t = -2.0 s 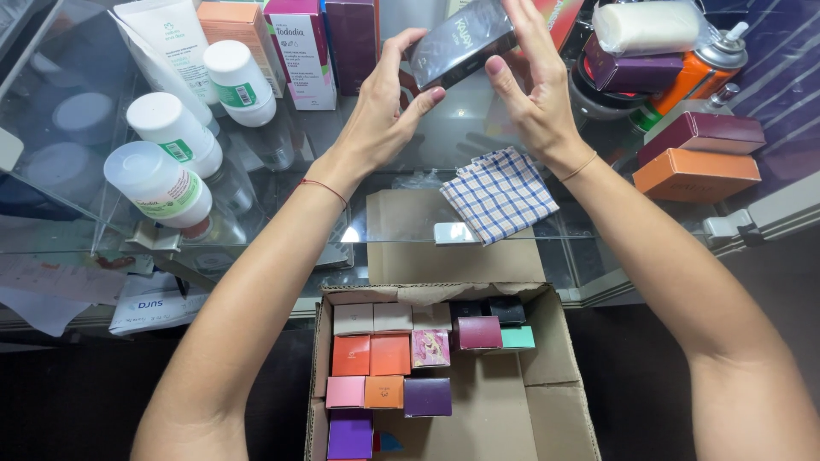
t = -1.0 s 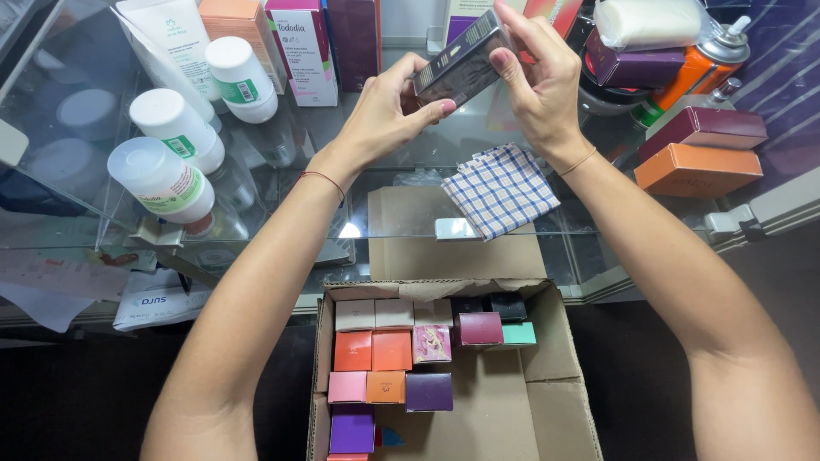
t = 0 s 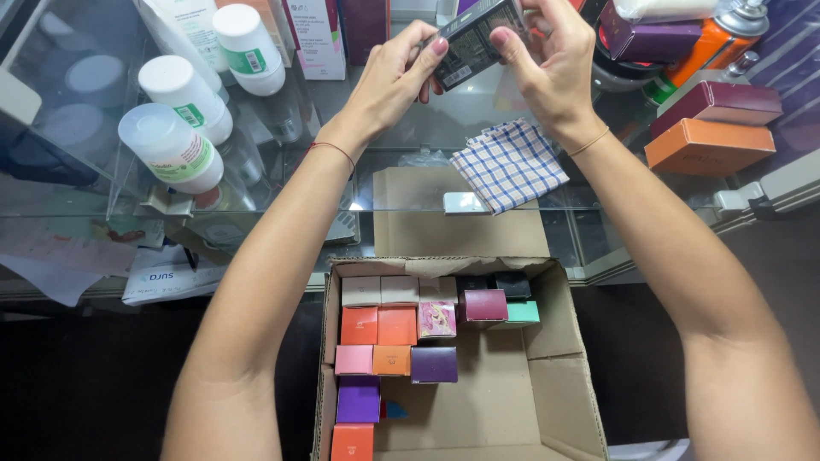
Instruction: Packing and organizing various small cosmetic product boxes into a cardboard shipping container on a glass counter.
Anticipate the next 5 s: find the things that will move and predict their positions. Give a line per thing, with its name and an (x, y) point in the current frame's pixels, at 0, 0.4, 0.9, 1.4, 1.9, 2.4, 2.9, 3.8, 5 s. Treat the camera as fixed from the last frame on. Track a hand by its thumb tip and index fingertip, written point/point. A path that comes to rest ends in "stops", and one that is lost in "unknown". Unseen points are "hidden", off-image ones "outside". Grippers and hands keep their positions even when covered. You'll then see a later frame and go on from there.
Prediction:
black plastic-wrapped box: (477, 42) (458, 198) (363, 293) stops
red and yellow Humor box: outside outside outside outside outside (540, 9) (541, 19) (471, 30) (479, 39)
left hand: (446, 42)/(446, 60) (430, 32)/(443, 60) (434, 35)/(441, 62) (437, 35)/(441, 69) (445, 46)/(439, 73) (450, 68)/(437, 79) (455, 81)/(437, 46) (465, 117)/(442, 18) (472, 119)/(444, 38)
right hand: (493, 32)/(503, 10) (514, 192)/(528, 159) (399, 319)/(377, 313) (403, 300)/(386, 302) (543, 8)/(538, 28) outside/(571, 10) (545, 11)/outside outside outside

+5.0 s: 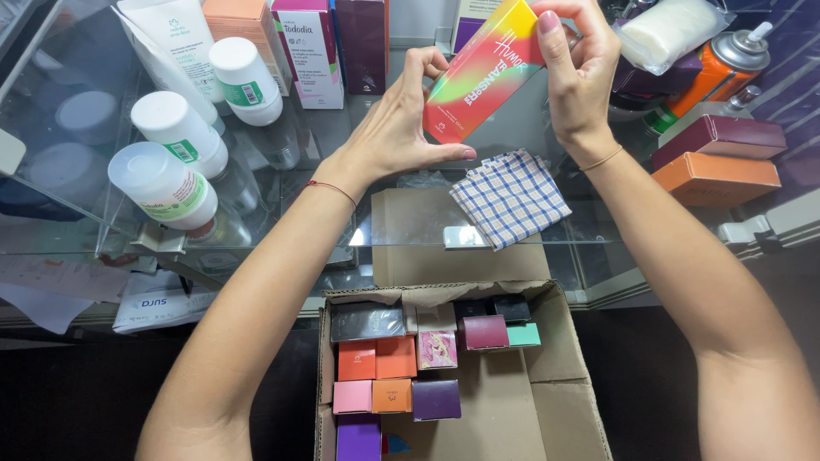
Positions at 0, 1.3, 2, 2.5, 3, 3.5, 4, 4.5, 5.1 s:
red and yellow Humor box: (484, 72) (476, 74) (488, 81) (484, 81) (484, 82) (487, 83) (488, 86) (589, 109) (498, 382)
left hand: (477, 148)/(448, 69) (433, 58)/(452, 94) (460, 103)/(458, 101) (461, 103)/(461, 99) (459, 103)/(460, 98) (459, 103)/(460, 99) (460, 102)/(461, 99) (424, 64)/(455, 87) (437, 75)/(452, 97)
right hand: (550, 24)/(540, 17) (529, 61)/(518, 25) (524, 49)/(522, 37) (543, 38)/(519, 32) (547, 35)/(518, 32) (531, 53)/(516, 26) (512, 65)/(518, 20) (694, 90)/(788, 48) (496, 410)/(491, 362)

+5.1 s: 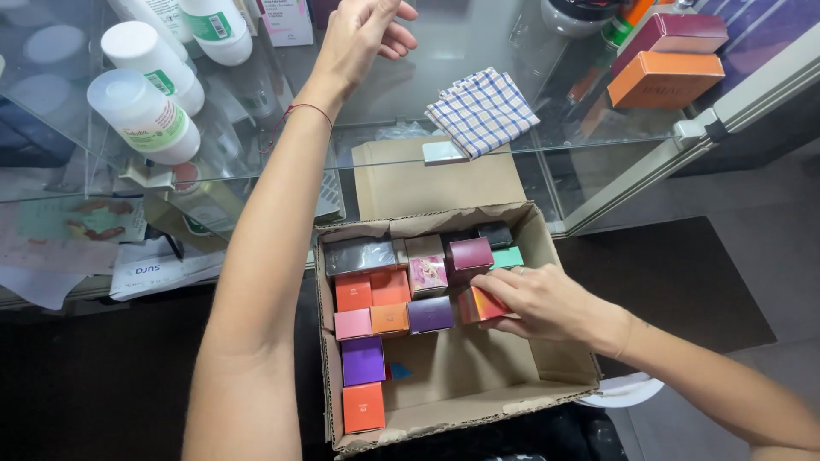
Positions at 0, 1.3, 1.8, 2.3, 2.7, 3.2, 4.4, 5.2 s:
red and yellow Humor box: (486, 302) (469, 290) stops
dark plum perfume box: (325, 13) (325, 13) (325, 13) outside outside outside outside (432, 10)
left hand: outside/(416, 23) (418, 20)/(416, 32) (405, 42)/(405, 44) (423, 46)/(411, 53) (440, 41)/outside (432, 58)/outside (424, 24)/(404, 8) (416, 1)/(400, 49)
right hand: (485, 326)/(477, 282) (475, 119)/(482, 125) unknown

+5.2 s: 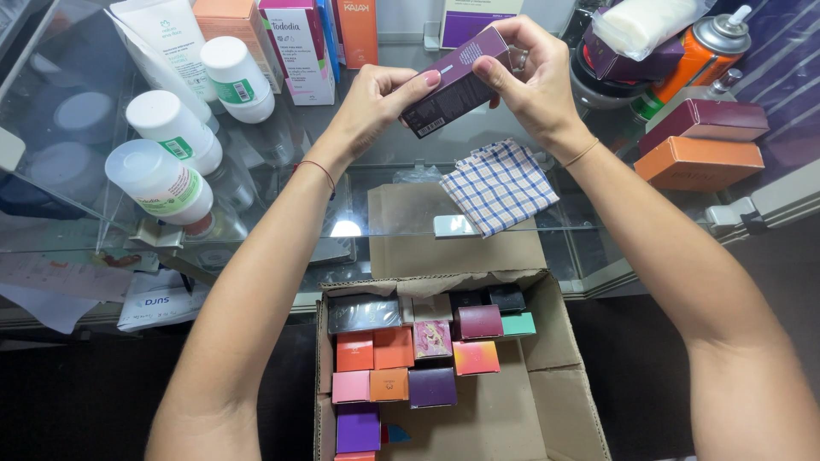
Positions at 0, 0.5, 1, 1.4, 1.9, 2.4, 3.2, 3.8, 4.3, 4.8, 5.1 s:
dark plum perfume box: (455, 83) (454, 82) (454, 84) (457, 84) (494, 135) (455, 297) stops
white and magenta Tododia box: (300, 51) (300, 51) (300, 51) (300, 51) (300, 51) (300, 51) (300, 51) (300, 51) (302, 61) (405, 57) (467, 55)
left hand: (440, 75)/(421, 115) (451, 109)/(445, 94) (450, 100)/(445, 97) (450, 101)/(444, 99) (396, 51)/(433, 74) (393, 46)/(430, 89) (396, 42)/(430, 97) (415, 93)/(399, 111) (414, 99)/(415, 118) (455, 116)/(433, 60) (463, 139)/(439, 54)
right hand: (476, 62)/(483, 46) (486, 47)/(478, 33) (493, 40)/(478, 29) (469, 69)/(479, 12) (521, 154)/(548, 103) (489, 309)/(474, 289) (469, 306)/(469, 298) (356, 71)/(348, 31) (306, 62)/(292, 16) unknown

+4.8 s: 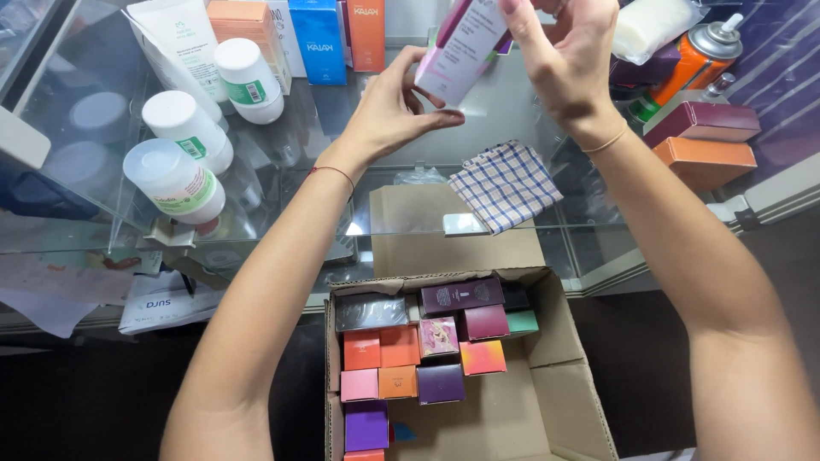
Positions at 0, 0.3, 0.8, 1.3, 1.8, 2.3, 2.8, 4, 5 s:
white and magenta Tododia box: (417, 58) (476, 56) (474, 67) (475, 60) (467, 50) (463, 62) (468, 65) hidden (519, 340)
left hand: (463, 116)/(441, 62) (471, 138)/(447, 56) (474, 143)/(450, 58) (469, 125)/(450, 55) (437, 71)/(439, 47) (421, 58)/(440, 81) (456, 99)/(440, 81) (420, 59)/(440, 89) (436, 62)/(437, 113)

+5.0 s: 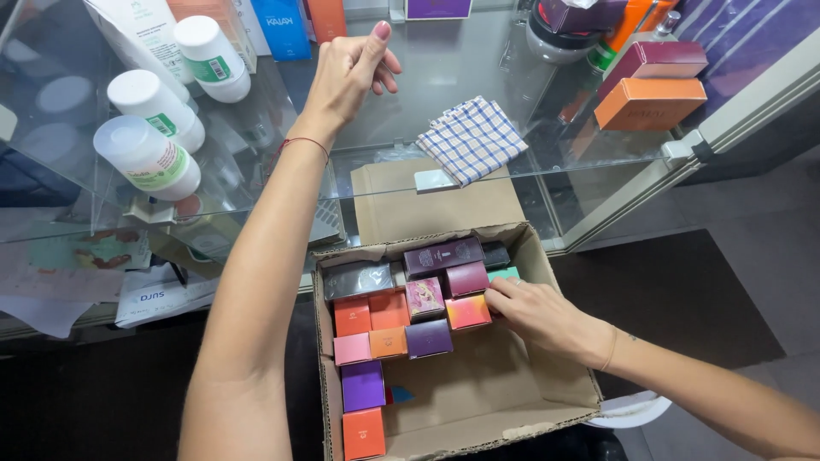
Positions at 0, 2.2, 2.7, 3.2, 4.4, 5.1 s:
left hand: (386, 26)/(398, 81) (397, 60)/(391, 90) (398, 59)/(391, 89) (417, 71)/outside (421, 72)/(380, 5) (355, 17)/(374, 14)

